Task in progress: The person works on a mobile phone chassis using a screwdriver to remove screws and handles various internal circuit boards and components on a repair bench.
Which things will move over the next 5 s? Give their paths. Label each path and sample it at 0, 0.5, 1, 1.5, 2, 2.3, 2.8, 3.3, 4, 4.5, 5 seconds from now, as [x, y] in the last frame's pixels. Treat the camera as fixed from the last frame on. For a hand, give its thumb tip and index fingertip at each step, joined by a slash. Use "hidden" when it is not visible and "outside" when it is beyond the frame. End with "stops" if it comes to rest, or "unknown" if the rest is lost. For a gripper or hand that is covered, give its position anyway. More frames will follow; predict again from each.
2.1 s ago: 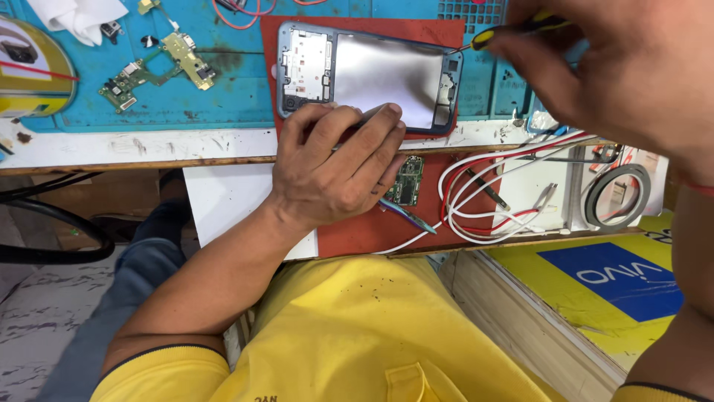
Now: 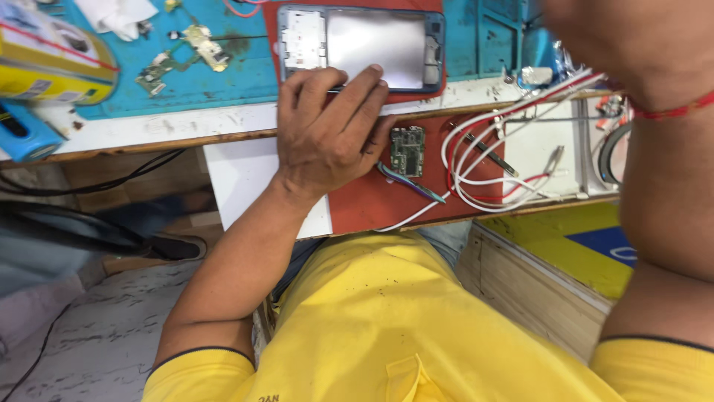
left hand: [384, 112]/[381, 85] [381, 112]/[375, 85] [380, 115]/[376, 90] [376, 119]/[375, 91] [375, 118]/[374, 92] stops

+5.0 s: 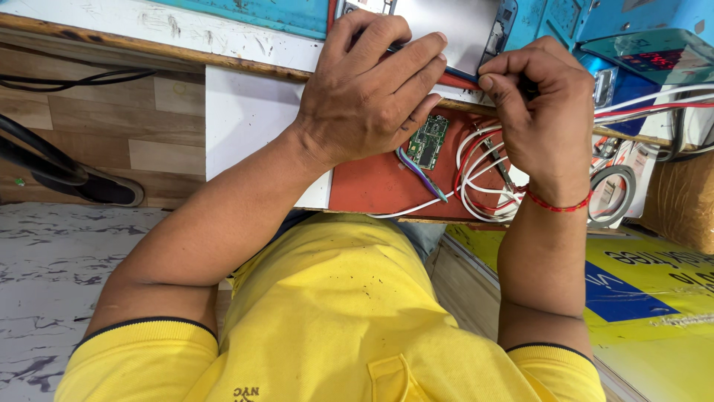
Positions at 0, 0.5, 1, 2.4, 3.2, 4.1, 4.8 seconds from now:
yellow and black screwdriver: [528, 87] hidden hidden [597, 94] [589, 91] [567, 93] [562, 90]
right hand: [493, 82]/[490, 75] [488, 76]/[488, 72] [480, 83]/[485, 73] [573, 81]/[685, 91] [559, 83]/[665, 84] [531, 94]/[571, 67] [536, 100]/[579, 85]

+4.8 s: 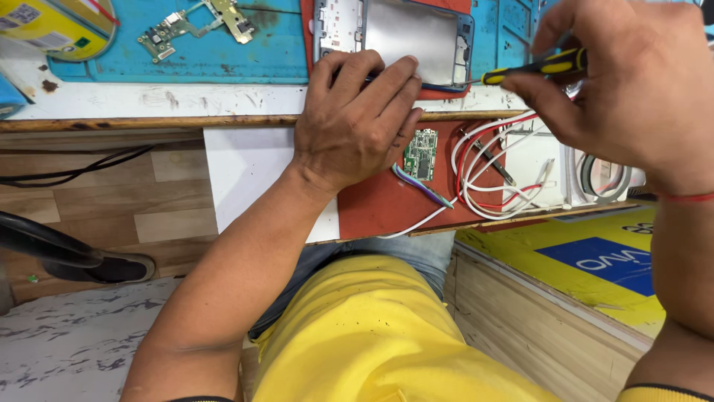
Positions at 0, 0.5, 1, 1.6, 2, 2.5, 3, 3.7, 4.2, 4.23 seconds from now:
yellow and black screwdriver: [538, 68] [608, 38] hidden hidden hidden hidden hidden hidden [524, 73] [521, 77]
right hand: [516, 82]/[552, 60] [554, 88]/[565, 78] [526, 50]/[527, 45] [524, 41]/[523, 41] [511, 60]/[512, 60] [475, 85]/[480, 74] [477, 88]/[472, 78] [487, 96]/[485, 80] [551, 48]/[599, 33] [551, 49]/[597, 35]

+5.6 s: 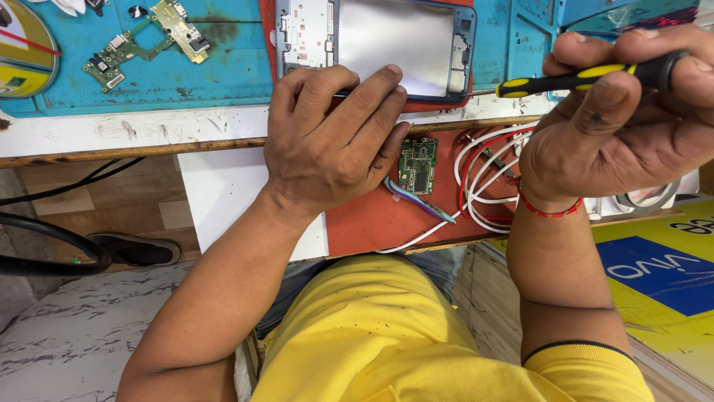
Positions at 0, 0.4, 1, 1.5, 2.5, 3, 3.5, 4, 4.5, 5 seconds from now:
yellow and black screwdriver: [571, 82] [576, 83] [548, 87] [554, 47] [543, 19] outside [582, 32] [572, 60] [564, 85] [404, 60]
right hand: [610, 90]/[684, 66] [537, 85]/[588, 77] [518, 97]/[551, 86] [518, 91]/[545, 79] [534, 41]/[540, 34] [555, 14]/[554, 18] [557, 35]/[552, 35] [541, 36]/[536, 39] [535, 70]/[538, 80] [380, 61]/[389, 65]

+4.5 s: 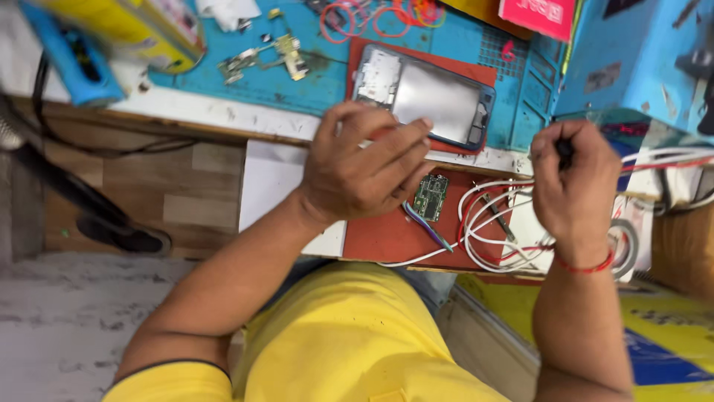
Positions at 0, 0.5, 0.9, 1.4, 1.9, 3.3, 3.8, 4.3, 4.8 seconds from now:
yellow and black screwdriver: [564, 151] [455, 104] hidden hidden hidden hidden hidden hidden [530, 57]
left hand: [417, 155]/[417, 136] [354, 134]/[344, 109] [348, 130]/[346, 101] [371, 137]/[361, 91] [397, 146]/[393, 90] [384, 187]/[375, 172] stops
right hand: [545, 136]/[546, 143] [435, 100]/[442, 105] [405, 75]/[405, 72] [448, 82]/[454, 87] [507, 245]/[508, 249] [427, 95]/[428, 92] [430, 90]/[416, 87] [434, 95]/[420, 85] [564, 25]/[589, 2]

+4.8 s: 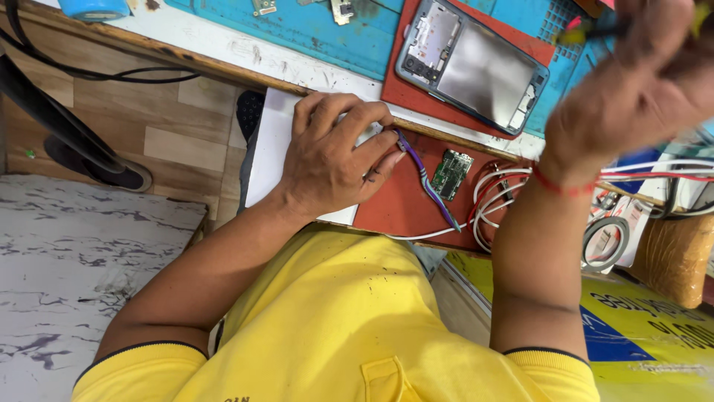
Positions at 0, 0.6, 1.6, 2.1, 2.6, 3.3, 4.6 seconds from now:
yellow and black screwdriver: [597, 31] [546, 79] [537, 72] [536, 75] [541, 69] stops
right hand: outside [533, 65]/[639, 91] [516, 67]/[618, 88] [516, 68]/[617, 91] [523, 63]/[626, 88] [523, 60]/[629, 81] [528, 56]/[631, 82]

